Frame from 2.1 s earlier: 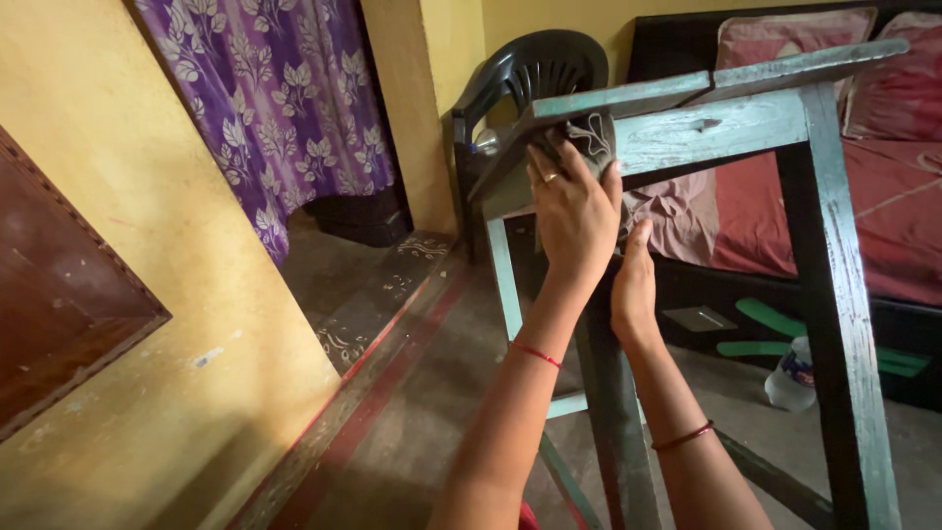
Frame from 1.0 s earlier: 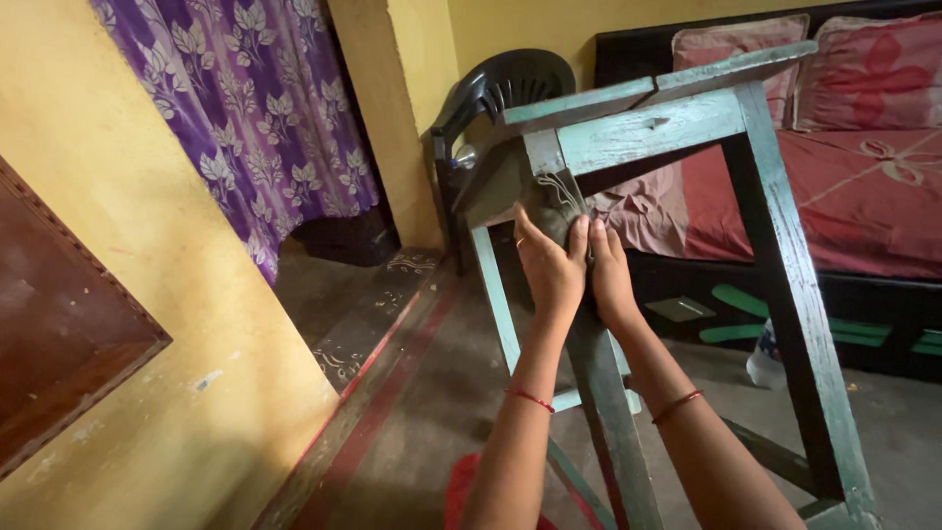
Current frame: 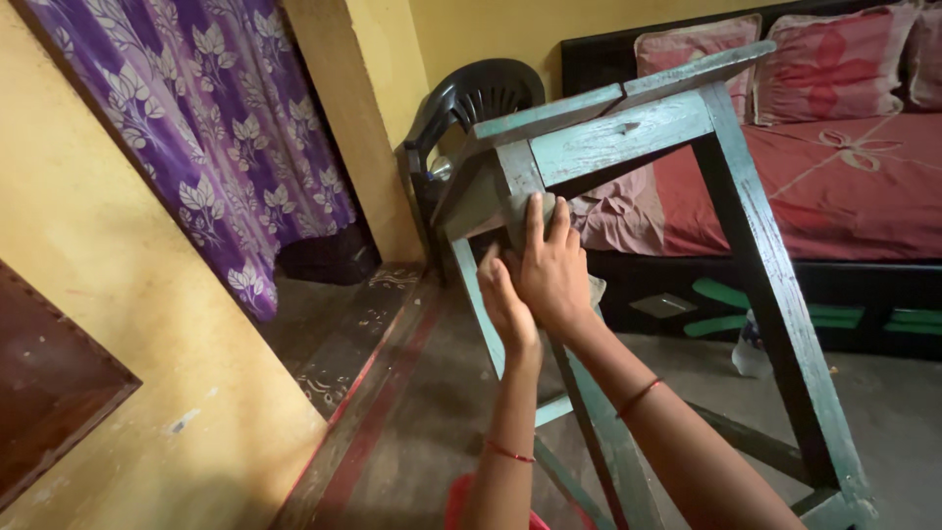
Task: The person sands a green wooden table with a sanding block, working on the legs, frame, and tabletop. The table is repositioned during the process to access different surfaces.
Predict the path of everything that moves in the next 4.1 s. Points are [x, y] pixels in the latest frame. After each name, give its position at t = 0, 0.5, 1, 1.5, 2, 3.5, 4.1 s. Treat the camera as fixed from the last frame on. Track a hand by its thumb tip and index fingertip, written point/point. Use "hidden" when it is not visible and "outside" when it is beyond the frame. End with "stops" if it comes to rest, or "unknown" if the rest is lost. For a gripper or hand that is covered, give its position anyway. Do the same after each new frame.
grey-green folded sanding cloth: [542, 218] [557, 244] [569, 241] [538, 218] [548, 208] [566, 293] [600, 325]
left hand: [495, 263]/[495, 244] [533, 256]/[519, 233] [548, 258]/[519, 246] [504, 263]/[510, 236] [496, 245]/[526, 225] [535, 224]/[501, 205] [567, 236]/[509, 220]
right hand: [500, 254]/[540, 189] [542, 263]/[570, 231] [565, 193]/[529, 212] [537, 256]/[540, 211] [510, 248]/[508, 208] [548, 325]/[565, 278] [569, 278]/[538, 275]

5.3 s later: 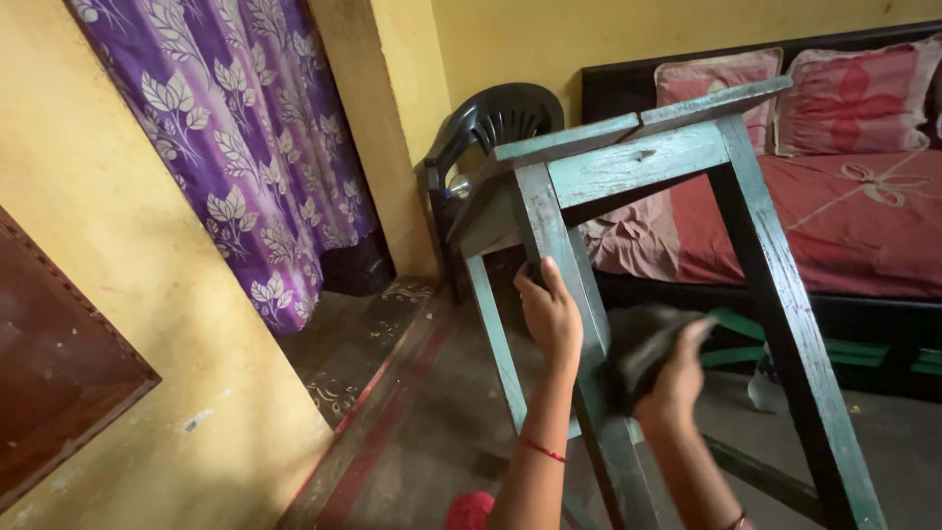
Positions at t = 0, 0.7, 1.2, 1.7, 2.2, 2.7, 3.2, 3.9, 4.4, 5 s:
grey-green folded sanding cloth: [645, 353] [610, 171] [578, 185] [735, 162] [737, 189] [809, 280] [753, 219] [745, 226] [758, 222] [761, 235]
left hand: [548, 261]/[530, 262] [555, 273]/[526, 266] [565, 278]/[520, 254] [600, 232]/[562, 188] [592, 236]/[557, 187] [593, 237]/[559, 189] [599, 235]/[562, 189] [597, 234]/[564, 187] [601, 236]/[568, 190] [607, 238]/[572, 194]
right hand: [697, 327]/[662, 321] [578, 204]/[588, 173] [541, 234]/[530, 196] [698, 176]/[716, 142] [715, 210]/[750, 178] [844, 258]/[838, 265] [723, 241]/[755, 203] [717, 243]/[780, 218] [726, 240]/[794, 214] [729, 249]/[797, 228]

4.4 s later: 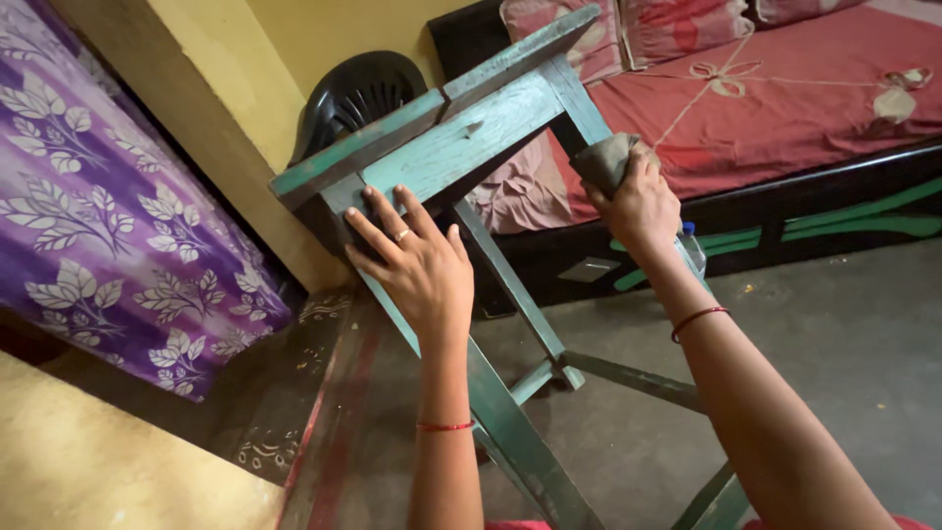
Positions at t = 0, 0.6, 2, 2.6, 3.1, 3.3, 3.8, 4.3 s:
grey-green folded sanding cloth: [609, 162] [615, 174] [670, 244] [662, 244] [670, 251] [633, 214] [617, 191] [718, 364]
left hand: [451, 226]/[396, 188] [457, 227]/[403, 191] [449, 196]/[428, 179] [460, 334]/[417, 296] [535, 178]/[554, 125] [533, 210]/[550, 135] [570, 196]/[606, 152] [640, 259]/[653, 212]
right hand: [586, 188]/[638, 146] [591, 196]/[645, 159] [644, 262]/[691, 237] [637, 261]/[684, 236] [646, 268]/[685, 231] [603, 230]/[654, 188] [596, 210]/[625, 169] [693, 369]/[737, 341]

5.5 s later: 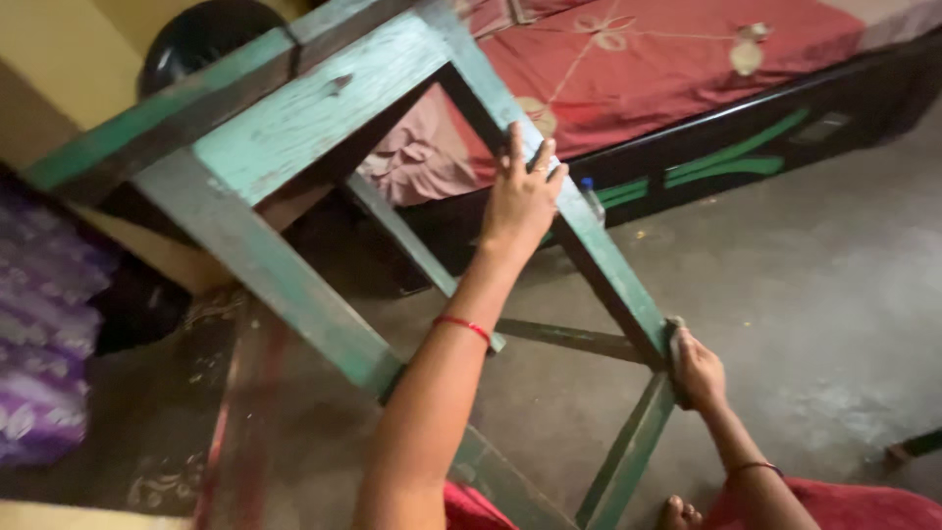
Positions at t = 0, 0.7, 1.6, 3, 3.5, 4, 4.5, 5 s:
grey-green folded sanding cloth: [677, 358] [602, 270] [493, 104] [429, 36] [444, 35] [558, 188] [569, 208] [475, 107]
left hand: [550, 194]/[559, 164] [542, 190]/[546, 169] [497, 150]/[493, 109] [420, 131]/[394, 86] stops
right hand: [683, 332]/[676, 334] [586, 217]/[583, 220] [498, 145]/[514, 90] [430, 47]/[443, 29] [433, 37]/[454, 36] [548, 158]/[535, 191] [549, 224]/[570, 193] [467, 149]/[473, 94]

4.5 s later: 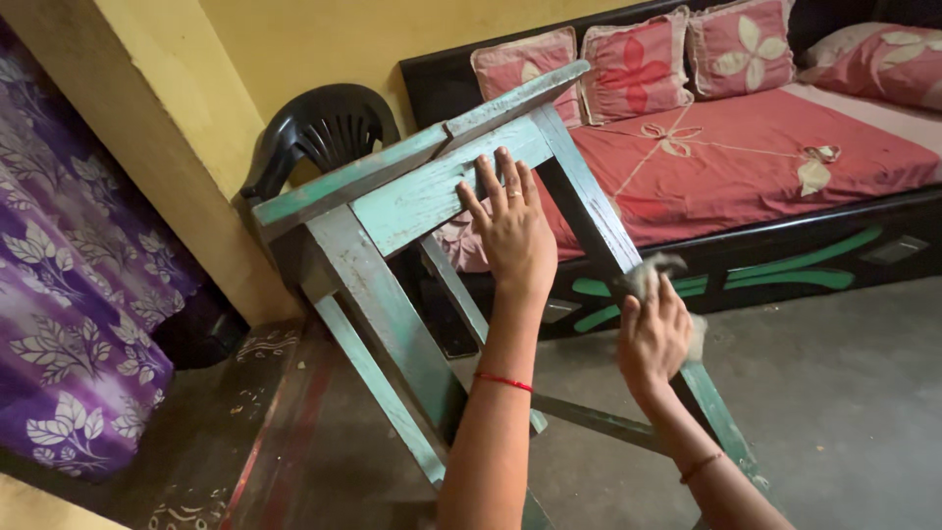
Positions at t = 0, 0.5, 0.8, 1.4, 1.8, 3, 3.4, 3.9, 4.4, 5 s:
grey-green folded sanding cloth: [652, 287] [579, 188] [567, 168] [567, 168] [581, 203] [663, 325] [699, 403] [707, 419] [721, 421] [648, 317]
left hand: [530, 201]/[515, 159] [534, 205]/[518, 161] [536, 205]/[518, 163] [533, 207]/[519, 164] [531, 206]/[517, 163] [637, 285]/[653, 267] [640, 289]/[651, 265] [647, 295]/[657, 269] [640, 295]/[655, 272] [634, 285]/[652, 250]
right hand: [630, 299]/[654, 274] [565, 222]/[580, 178] [545, 192]/[585, 146] [552, 183]/[588, 142] [561, 226]/[608, 182] [642, 346]/[686, 302] [679, 425]/[720, 376] [700, 454]/[727, 396] [714, 458]/[729, 399] [657, 309]/[660, 273]

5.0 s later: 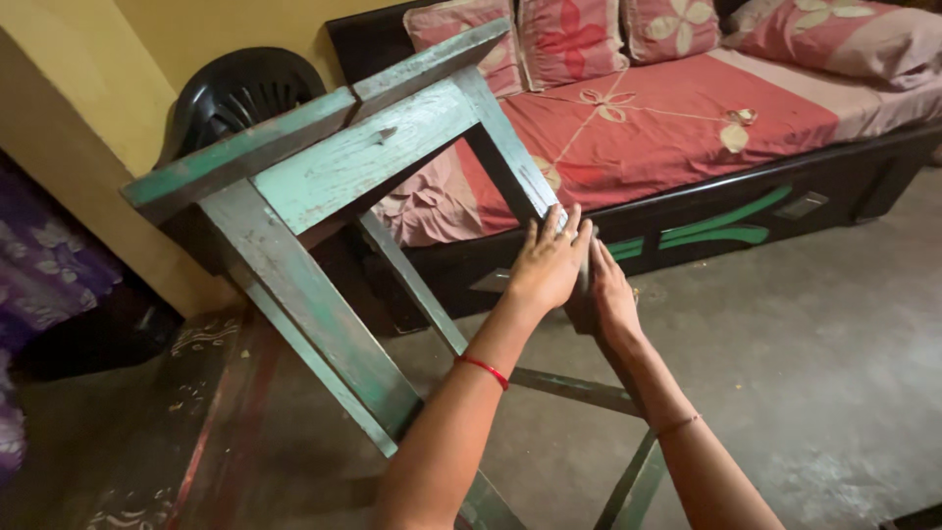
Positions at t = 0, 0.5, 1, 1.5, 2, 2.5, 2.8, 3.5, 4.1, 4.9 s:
grey-green folded sanding cloth: [586, 287] [581, 279] [484, 100] [483, 90] [468, 119] [497, 124] [561, 85] [346, 162] [261, 113] [491, 39]
left hand: [571, 257]/[587, 220] [522, 196]/[514, 161] [431, 163]/[407, 133] [351, 155]/[345, 128] [319, 177]/[251, 120] [292, 167]/[263, 107] [291, 169]/[288, 114] [317, 180]/[254, 115] [259, 206]/[152, 150] [235, 183]/[102, 173]
right hand: [593, 279]/[595, 243] [582, 294]/[603, 259] [499, 96]/[512, 86] [467, 123]/[471, 89] [449, 147]/[447, 107] [490, 151]/[497, 117] [577, 75]/[562, 75] [341, 231]/[331, 203] [245, 213]/[206, 153] [479, 55]/[474, 44]

